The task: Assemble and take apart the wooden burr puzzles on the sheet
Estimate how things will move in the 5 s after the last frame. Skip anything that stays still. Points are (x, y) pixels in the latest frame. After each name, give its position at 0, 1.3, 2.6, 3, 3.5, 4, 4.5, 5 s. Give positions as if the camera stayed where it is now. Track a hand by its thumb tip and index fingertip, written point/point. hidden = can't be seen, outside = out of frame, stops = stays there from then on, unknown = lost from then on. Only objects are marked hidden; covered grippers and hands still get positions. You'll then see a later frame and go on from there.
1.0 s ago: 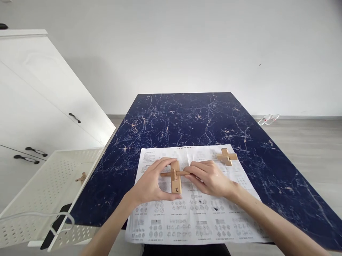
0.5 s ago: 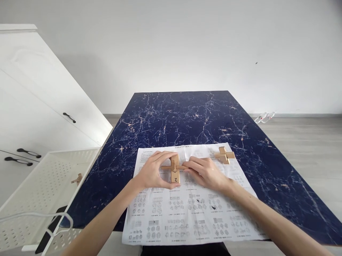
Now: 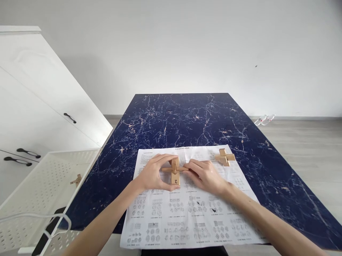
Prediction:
flat notched wooden piece marked 2: (175, 176) (173, 167) (164, 162) (160, 157) stops
flat wooden piece with oval slot: (174, 166) (171, 164) (174, 167) (177, 156) (169, 162) (164, 159) (154, 153) (153, 160)
flat notched wooden piece marked 1: (180, 169) (178, 166) (181, 170) (181, 160) (177, 166) (178, 159) (182, 152) (173, 156)
left hand: (178, 189)/(179, 158) (175, 184)/(175, 154) (171, 174)/(170, 148) (164, 162)/(161, 142) (176, 183)/(174, 155) (173, 177)/(171, 151) (165, 165)/(159, 141) (165, 167)/(159, 146)
right hand: (185, 171)/(185, 173) (183, 170)/(181, 168) (185, 171)/(184, 175) (188, 160)/(193, 169) (183, 164)/(188, 173) (186, 158)/(193, 168) (189, 154)/(190, 160) (183, 168)/(176, 158)

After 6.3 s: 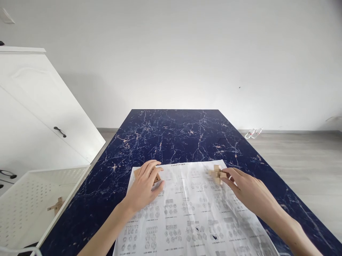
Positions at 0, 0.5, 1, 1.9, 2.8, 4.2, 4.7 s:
pale notched wooden block: (217, 175) (179, 184) (171, 188) (172, 184) (169, 184) (172, 193) (171, 194)
pale notched wooden block: (215, 176) (176, 187) (170, 187) (171, 185) (167, 184) (169, 191) (168, 192)
pale wooden key block with number: (222, 175) (185, 185) (177, 187) (177, 183) (174, 188) (178, 188) (177, 189)
left hand: (162, 180)/(164, 174) (169, 190)/(174, 173) (168, 180)/(180, 182) (170, 180)/(181, 182) (176, 194)/(175, 172) (179, 204)/(181, 187) (178, 207)/(179, 185)
right hand: (223, 176)/(222, 176) (188, 188)/(184, 184) (179, 192)/(177, 187) (180, 187)/(182, 183) (178, 193)/(180, 196) (181, 191)/(177, 190) (181, 193)/(178, 193)

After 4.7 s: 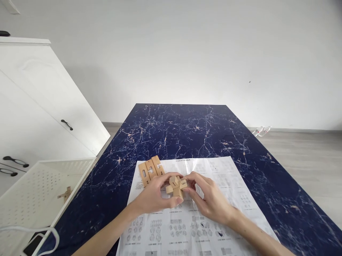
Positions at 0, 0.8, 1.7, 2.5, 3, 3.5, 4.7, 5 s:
pale notched wooden block: (176, 188) (179, 185) (167, 165) stops
pale notched wooden block: (173, 186) (177, 184) (190, 165) (171, 179) (156, 163) (159, 168) stops
pale wooden key block with number: (183, 184) (183, 183) (185, 168) (178, 184) (179, 171) (172, 169) stops
left hand: (183, 201)/(184, 179) (185, 202)/(183, 173) (170, 175)/(165, 155) (177, 174)/(179, 184) (162, 161)/(160, 161) (155, 159)/(157, 157) (165, 204)/(159, 214) (165, 204)/(159, 213)
right hand: (186, 188)/(183, 187) (186, 181)/(191, 192) (196, 164)/(200, 178) (183, 188)/(178, 187) (188, 177)/(185, 172) (182, 185)/(176, 168) (187, 190)/(180, 196) (187, 189)/(180, 195)

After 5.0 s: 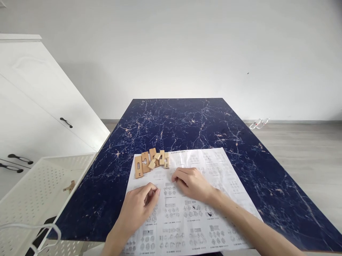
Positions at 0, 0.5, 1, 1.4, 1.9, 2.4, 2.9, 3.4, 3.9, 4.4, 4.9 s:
flat notched wooden piece marked 2: (153, 154) (153, 154) (153, 154) (153, 154) (153, 154) hidden hidden hidden (170, 172) (173, 178) (173, 178)
flat notched wooden piece marked 1: (145, 162) (145, 162) (145, 162) (145, 162) (145, 162) (148, 165) (148, 167) (149, 168) (182, 169) (187, 163) (183, 161)
left hand: (159, 191)/(154, 199) (159, 191)/(155, 199) (159, 192)/(156, 199) (159, 193)/(157, 199) (144, 178)/(140, 163) (159, 170)/(155, 149) (160, 174)/(155, 152) (156, 178)/(152, 154) (183, 186)/(184, 154) (175, 191)/(176, 153) (144, 178)/(140, 153)
right hand: (180, 177)/(173, 183) (179, 177)/(174, 183) (179, 177)/(173, 183) (179, 177)/(174, 183) (180, 178)/(174, 184) (180, 178)/(174, 183) (179, 178)/(174, 184) (180, 179)/(175, 185) (180, 165)/(179, 173) (183, 158)/(184, 167) (185, 158)/(182, 168)

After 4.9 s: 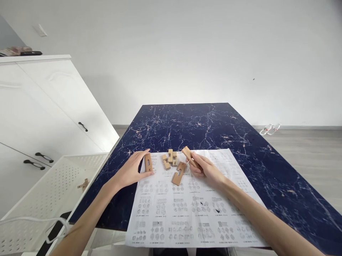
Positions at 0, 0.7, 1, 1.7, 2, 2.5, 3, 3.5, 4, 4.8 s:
flat wooden piece with oval slot: (149, 164) (175, 211) (179, 224) (197, 244) (185, 229) (188, 241) (189, 236) (187, 238) (183, 239) (177, 237)
flat notched wooden piece marked 1: (190, 156) (187, 206) (189, 220) (188, 230) (179, 222) (181, 231) (185, 226) (187, 233) (180, 234) (182, 233)
left hand: (154, 172)/(150, 150) (178, 241)/(168, 177) outside/(172, 187) outside/(186, 199) outside/(171, 194) outside/(167, 198) outside/(175, 193) outside/(175, 198) outside/(176, 201) outside/(171, 201)
right hand: (192, 153)/(189, 163) (191, 206)/(198, 222) (194, 219)/(203, 235) (195, 205)/(190, 221) (193, 211)/(182, 217) (194, 218)/(175, 211) (203, 217)/(187, 206) (203, 219)/(190, 212) (196, 220)/(186, 215) (197, 219)/(187, 214)

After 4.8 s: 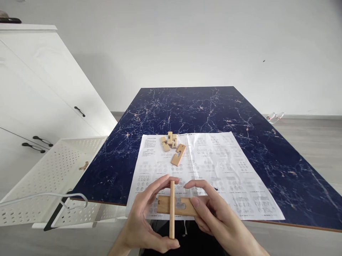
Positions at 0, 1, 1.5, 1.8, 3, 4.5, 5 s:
flat notched wooden piece marked 2: (178, 154) (178, 154) (178, 154) (179, 158) (165, 182) (136, 196) (160, 205)
flat wooden piece with oval slot: (172, 209) (171, 196) (153, 178) (154, 178) (156, 190) (136, 179) (169, 190)
flat notched wooden piece marked 1: (177, 206) (176, 195) (160, 182) (160, 184) (149, 186) (147, 192) (163, 192)
left hand: (181, 254)/(167, 177) (158, 184)/(173, 182) (149, 171)/(157, 178) (149, 173)/(157, 179) (149, 184)/(157, 186) (124, 175)/(130, 185) (150, 180)/(152, 190)
right hand: (194, 193)/(183, 191) (190, 194)/(183, 186) (182, 170)/(176, 159) (178, 172)/(178, 164) (159, 201)/(172, 172) (153, 220)/(167, 173) (146, 224)/(161, 173)

